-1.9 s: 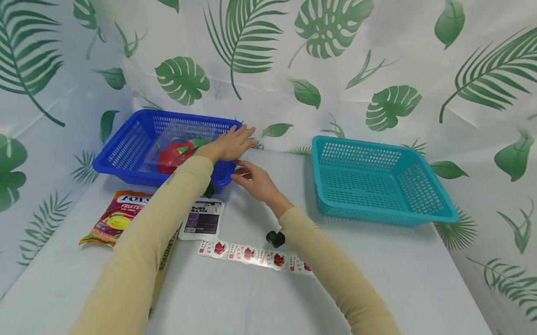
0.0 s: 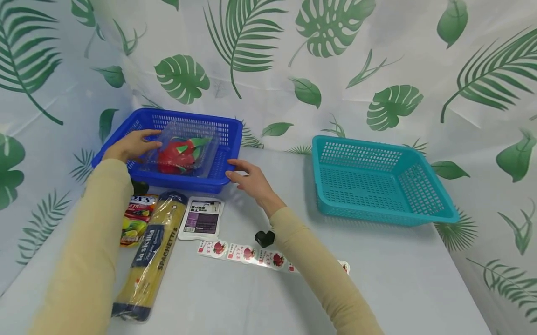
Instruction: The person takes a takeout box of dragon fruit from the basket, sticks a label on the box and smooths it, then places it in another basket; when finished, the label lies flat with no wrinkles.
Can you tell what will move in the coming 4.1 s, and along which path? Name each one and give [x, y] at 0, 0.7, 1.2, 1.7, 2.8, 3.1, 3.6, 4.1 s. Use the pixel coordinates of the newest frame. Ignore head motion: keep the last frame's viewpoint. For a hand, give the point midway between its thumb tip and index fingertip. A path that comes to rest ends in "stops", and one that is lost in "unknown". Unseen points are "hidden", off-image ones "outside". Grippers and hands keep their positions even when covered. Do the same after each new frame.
clear plastic takeout box with dragon fruit: [181, 152] [197, 152] [197, 153] [198, 152] [199, 146] [200, 139] [207, 130] [221, 123]
left hand: [172, 138] [192, 143] [192, 144] [193, 145] [191, 133] [189, 126] [197, 114] [210, 109]
right hand: [237, 166] [237, 166] [237, 166] [237, 166] [237, 167] [240, 164] [247, 134] [253, 124]

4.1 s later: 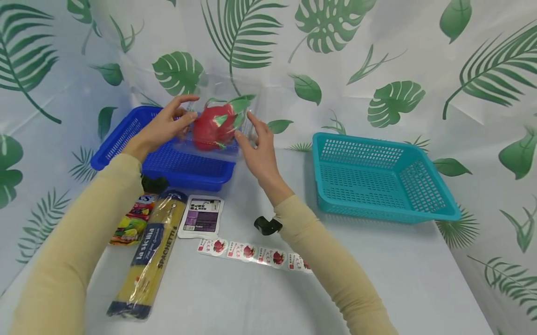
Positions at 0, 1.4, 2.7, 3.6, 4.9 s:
clear plastic takeout box with dragon fruit: [219, 121] [264, 147] [269, 176] [274, 184] [275, 179]
left hand: [208, 107] [254, 137] [268, 169] stops
right hand: [252, 122] [300, 146] [307, 176] [309, 181] [310, 174]

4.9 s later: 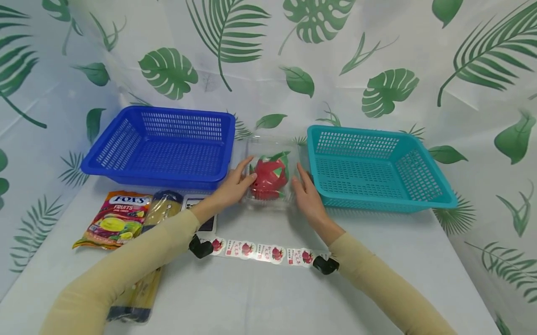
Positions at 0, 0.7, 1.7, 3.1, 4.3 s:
left hand: [264, 165] [262, 169] [277, 244] [323, 259] [323, 260]
right hand: [305, 169] [306, 175] [345, 242] [352, 260] [353, 260]

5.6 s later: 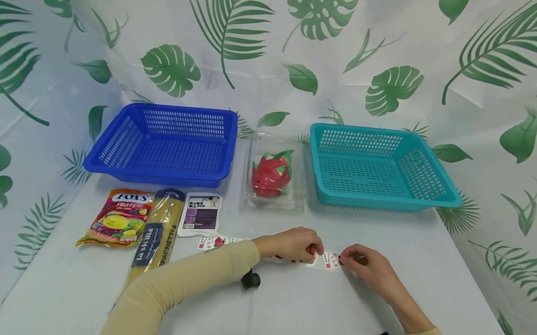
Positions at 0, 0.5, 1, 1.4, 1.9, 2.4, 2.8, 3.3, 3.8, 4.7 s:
white dragon fruit label sticker: [335, 261] [336, 260] [336, 261] [337, 262] [342, 261] [338, 251] [337, 238] [328, 207] [322, 193] [302, 167]
left hand: [325, 257] [326, 258] [327, 258] [326, 259] [326, 258] [340, 238] [340, 237] [333, 208] [326, 190] [309, 167]
right hand: [349, 257] [350, 254] [351, 255] [351, 255] [357, 253] [349, 240] [346, 225] [341, 207] [337, 191] [315, 168]

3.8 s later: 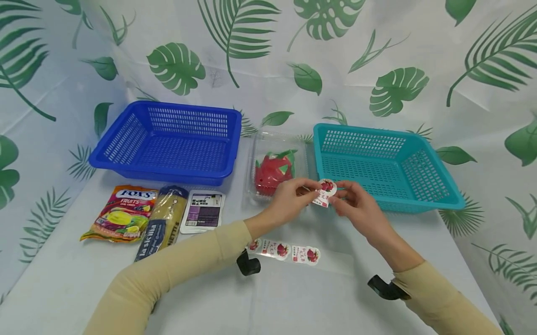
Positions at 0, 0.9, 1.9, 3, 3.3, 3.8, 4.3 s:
white dragon fruit label sticker: [325, 193] [306, 166] [282, 155] [281, 157] stops
left hand: [329, 190] [313, 167] [289, 154] [288, 155] [287, 156] stops
right hand: [340, 191] [319, 168] [296, 156] [294, 157] [293, 157] [293, 159] [292, 162]

